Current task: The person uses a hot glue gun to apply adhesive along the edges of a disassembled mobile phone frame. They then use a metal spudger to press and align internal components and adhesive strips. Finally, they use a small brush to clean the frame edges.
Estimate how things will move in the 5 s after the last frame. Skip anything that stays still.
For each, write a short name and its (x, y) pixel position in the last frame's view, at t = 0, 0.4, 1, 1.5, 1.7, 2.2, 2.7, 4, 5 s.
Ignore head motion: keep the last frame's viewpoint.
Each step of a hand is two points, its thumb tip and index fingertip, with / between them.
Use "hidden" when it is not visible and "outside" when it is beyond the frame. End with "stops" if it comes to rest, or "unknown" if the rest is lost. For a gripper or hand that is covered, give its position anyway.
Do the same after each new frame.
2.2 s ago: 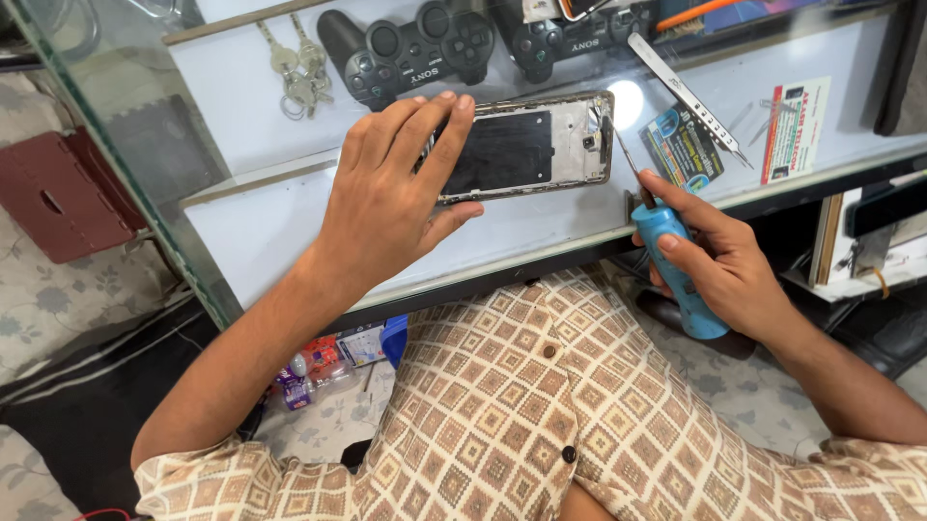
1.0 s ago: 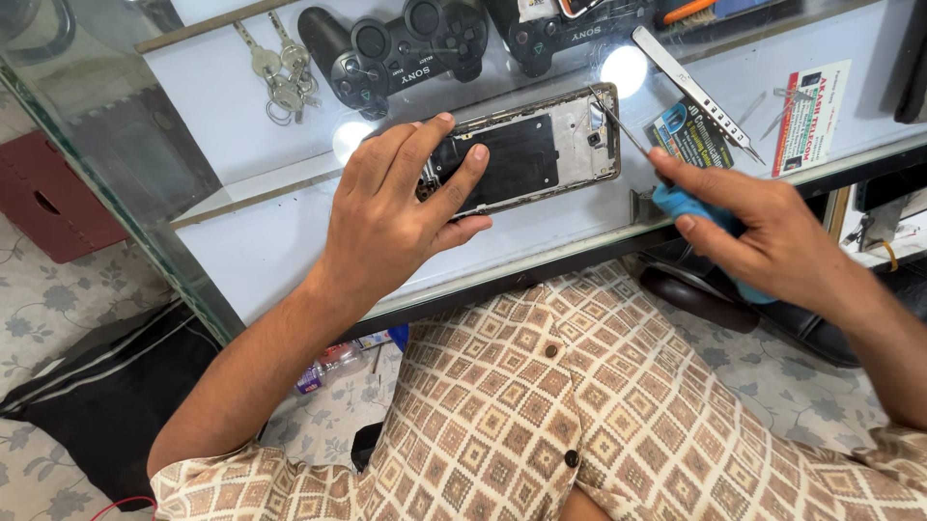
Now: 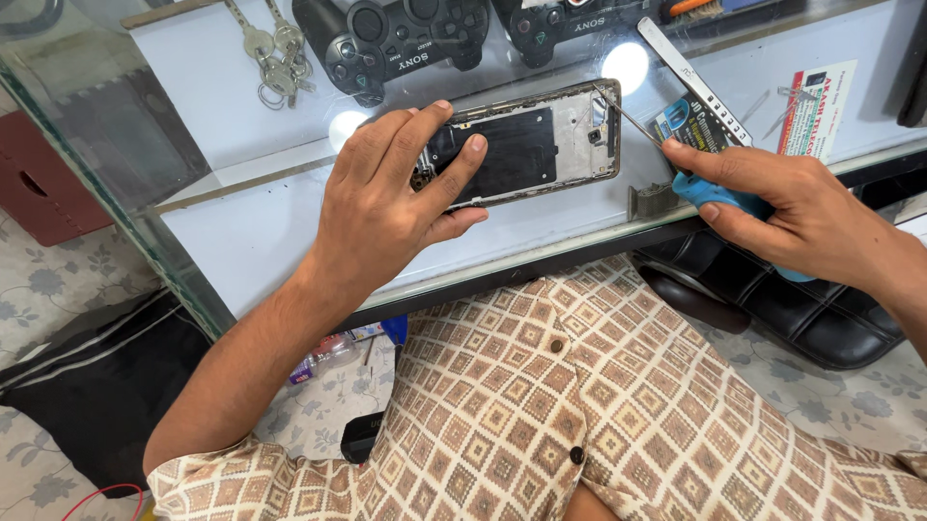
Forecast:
disassembled phone frame: (516, 148) (516, 152) (514, 154) (517, 165) (513, 158) (489, 127) (426, 128) (404, 143) (412, 141)
blue glue tool with metal rod: (731, 213) (738, 195) (751, 173) (734, 194) (725, 207) (653, 215) (586, 242) (616, 203) (609, 202)
left hand: (485, 220)/(481, 145) (484, 221)/(480, 148) (475, 225)/(479, 153) (475, 220)/(485, 158) (434, 178)/(466, 130) (545, 263)/(438, 184) (482, 204)/(354, 168) (406, 151)/(367, 59) (406, 144)/(382, 57)
right hand: (706, 215)/(671, 151) (720, 205)/(685, 152) (731, 205)/(679, 148) (714, 210)/(678, 139) (710, 222)/(675, 151) (634, 194)/(606, 146) (573, 211)/(532, 179) (606, 225)/(564, 152) (603, 230)/(556, 155)

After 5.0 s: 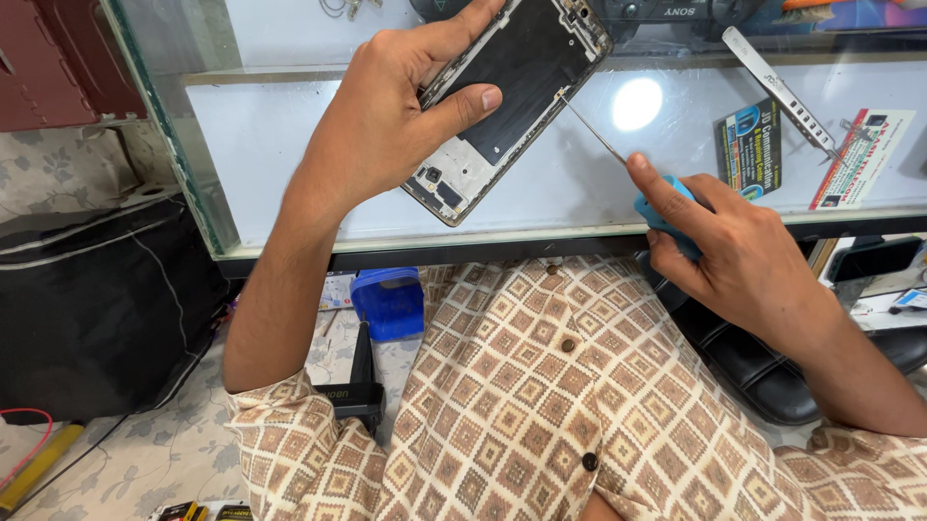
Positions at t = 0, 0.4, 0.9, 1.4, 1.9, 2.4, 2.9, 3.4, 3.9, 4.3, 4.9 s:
blue glue tool with metal rod: (672, 214) (673, 213) (681, 214) (685, 215) (685, 216) (663, 246) (654, 238) (649, 239) (643, 245) (637, 249) (672, 208)
left hand: (497, 99)/outside (503, 99)/outside (503, 102)/(511, 7) (505, 105)/(512, 15) (508, 109)/(514, 20) (508, 96)/(510, 15) (509, 99)/(506, 28) (506, 99)/(503, 26) (507, 94)/(502, 36) (499, 101)/(496, 57) (504, 104)/(495, 65)
right hand: (653, 241)/(634, 153) (655, 238)/(638, 151) (667, 236)/(638, 154) (671, 242)/(641, 161) (666, 247)/(639, 170) (655, 282)/(607, 204) (640, 262)/(617, 182) (635, 272)/(612, 191) (628, 280)/(600, 205) (628, 284)/(590, 216) (674, 279)/(594, 228)

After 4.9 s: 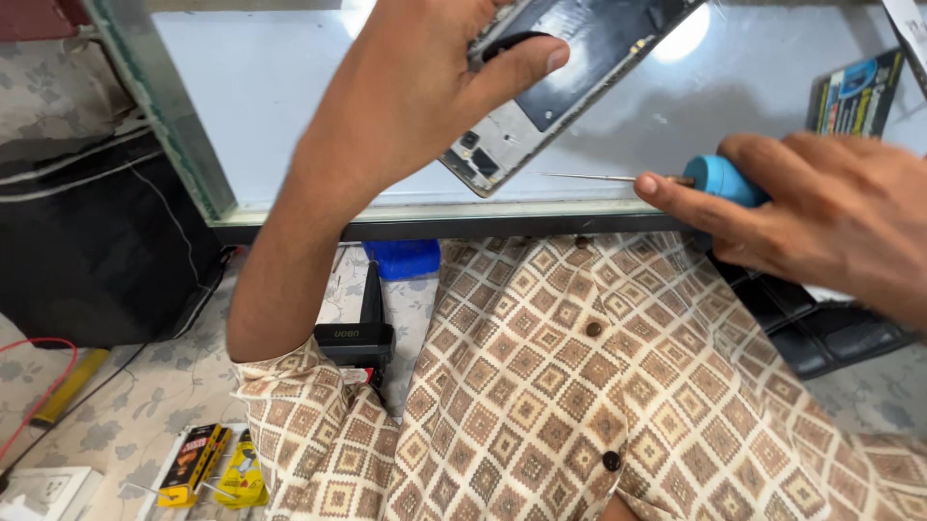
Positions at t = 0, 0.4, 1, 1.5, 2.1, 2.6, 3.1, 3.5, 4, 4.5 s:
disassembled phone frame: (568, 52) (577, 57) (581, 52) (584, 58) (580, 66) (574, 72) (597, 70) (604, 45) outside outside
blue glue tool with metal rod: (734, 185) (792, 150) (795, 137) (741, 154) (678, 201) (695, 213) (740, 198) (770, 174) (750, 150) (840, 129)
left hand: (562, 58)/(553, 2) (553, 70)/(561, 7) (561, 69)/(563, 21) (569, 67)/(577, 13) (567, 73)/(570, 12) (561, 66)/(555, 27) (600, 44)/(584, 15) outside outside outside
right hand: (722, 266)/(639, 204) (762, 201)/(666, 174) (753, 165)/(669, 158) (700, 186)/(614, 181) (669, 260)/(584, 215) (665, 278)/(602, 205) (707, 255)/(647, 185) (733, 218)/(681, 155) (735, 211)/(655, 160) (779, 202)/(729, 129)

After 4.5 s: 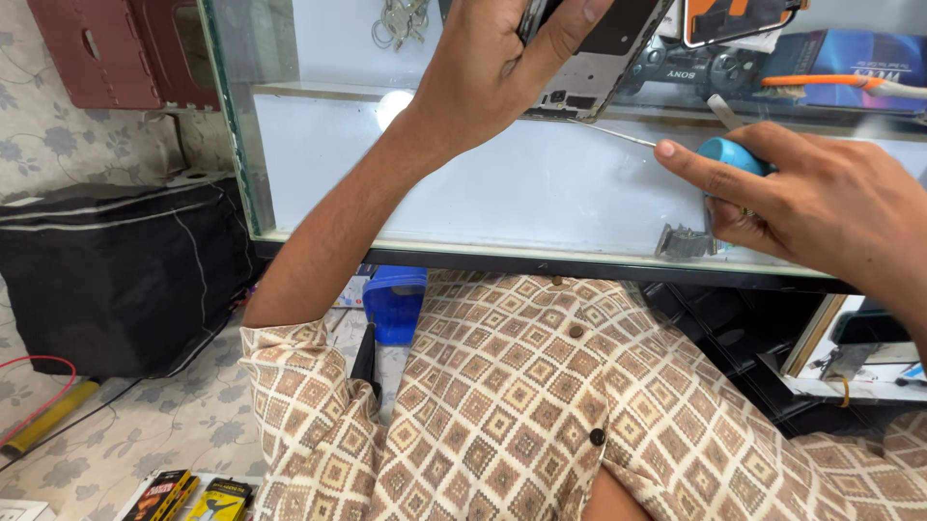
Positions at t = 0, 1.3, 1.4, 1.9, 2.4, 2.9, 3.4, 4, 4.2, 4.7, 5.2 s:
disassembled phone frame: (597, 41) (624, 63) (615, 61) (623, 126) (576, 220) (579, 200) (556, 102) (497, 104) (497, 103) (506, 103) (509, 104)
blue glue tool with metal rod: (739, 164) (717, 157) (719, 162) (827, 174) (793, 167) (716, 193) (661, 193) (675, 277) (661, 295) (658, 316) (641, 273)
left hand: (591, 23)/(596, 12) (617, 39)/(609, 49) (613, 28)/(597, 48) (588, 146)/(624, 64) (578, 221)/(612, 180) (578, 223)/(676, 80) (599, 130)/(595, 85) (524, 85)/(492, 41) (524, 85)/(481, 49) (531, 82)/(476, 46) (537, 85)/(485, 39)
right hand: (708, 223)/(662, 163) (691, 229)/(631, 176) (690, 229)/(637, 180) (852, 150)/(875, 97) (709, 205)/(755, 137) (647, 219)/(670, 160) (606, 191)/(644, 140) (658, 258)/(651, 190) (645, 274)/(631, 200) (639, 286)/(624, 216) (615, 236)/(603, 156)

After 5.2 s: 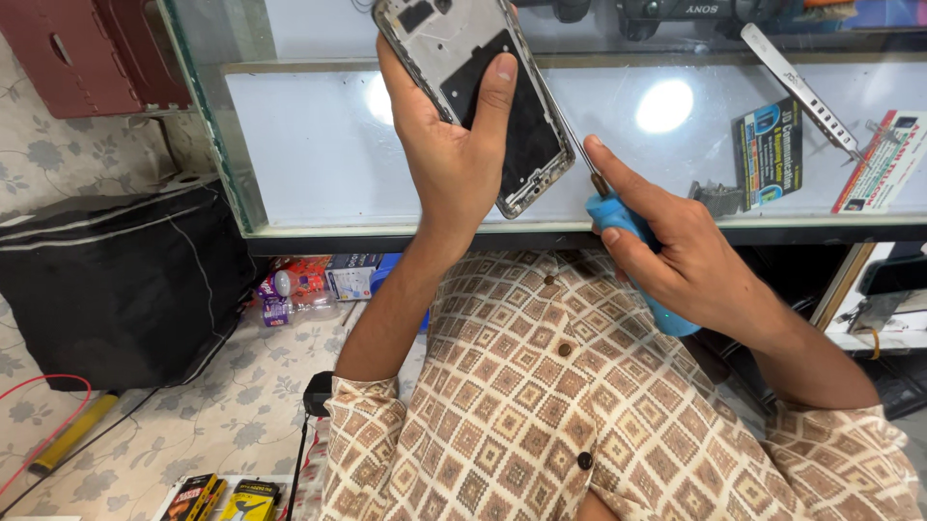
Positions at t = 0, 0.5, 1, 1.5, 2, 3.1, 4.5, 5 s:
disassembled phone frame: (478, 94) (475, 109) (488, 98) (494, 102) (456, 74) (409, 121) (502, 228) (503, 226)
blue glue tool with metal rod: (642, 265) (607, 215) (628, 193) (708, 203) (672, 80) (759, 77) stops
silver metal tweezers: (800, 88) (800, 88) (800, 88) (800, 88) (800, 88) (770, 222) (678, 247) (656, 255)
left hand: (506, 69)/(442, 21) (508, 93)/(433, 27) (526, 93)/(456, 12) (520, 99)/outside (445, 21)/outside (418, 129)/(392, 62) (542, 283)/(460, 239) (545, 272)/(459, 237)
right hand: (609, 230)/(590, 142) (577, 185)/(558, 87) (606, 181)/(596, 72) (667, 209)/(727, 136) (639, 113)/(688, 21) (650, 211)/(703, 199) (611, 193)/(619, 176) (591, 196)/(594, 183)

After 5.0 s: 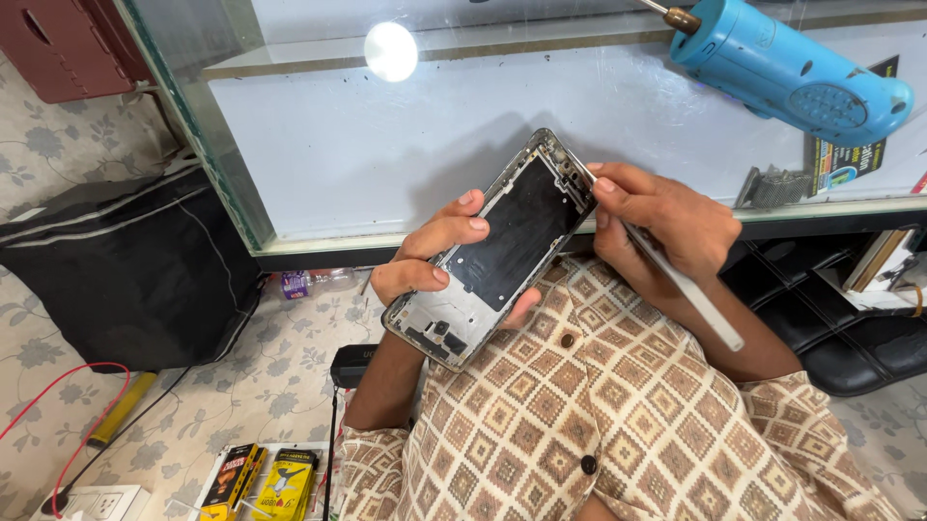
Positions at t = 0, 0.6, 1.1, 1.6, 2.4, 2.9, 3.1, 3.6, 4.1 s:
disassembled phone frame: (492, 249) (493, 239) (584, 246) (585, 252) (583, 250) (576, 237) (570, 263) (553, 278) (553, 272)
silver metal tweezers: (666, 266) (692, 230) (812, 180) (802, 157) (778, 217) (777, 149) (782, 177) (749, 240) (709, 229)
left hand: (542, 292)/(444, 269) (548, 292)/(449, 266) (550, 318)/(507, 203) (471, 156)/(601, 112) (501, 147)/(631, 160) (479, 105)/(607, 115) (472, 136)/(607, 147) (458, 178)/(588, 175) (462, 171)/(581, 180)
right hand: (590, 206)/(592, 193) (634, 182)/(606, 153) (654, 183)/(743, 135) (627, 184)/(685, 135) (701, 207)/(730, 168) (689, 124)/(712, 112) (676, 154)/(708, 133) (643, 205)/(698, 188) (612, 204)/(660, 185)

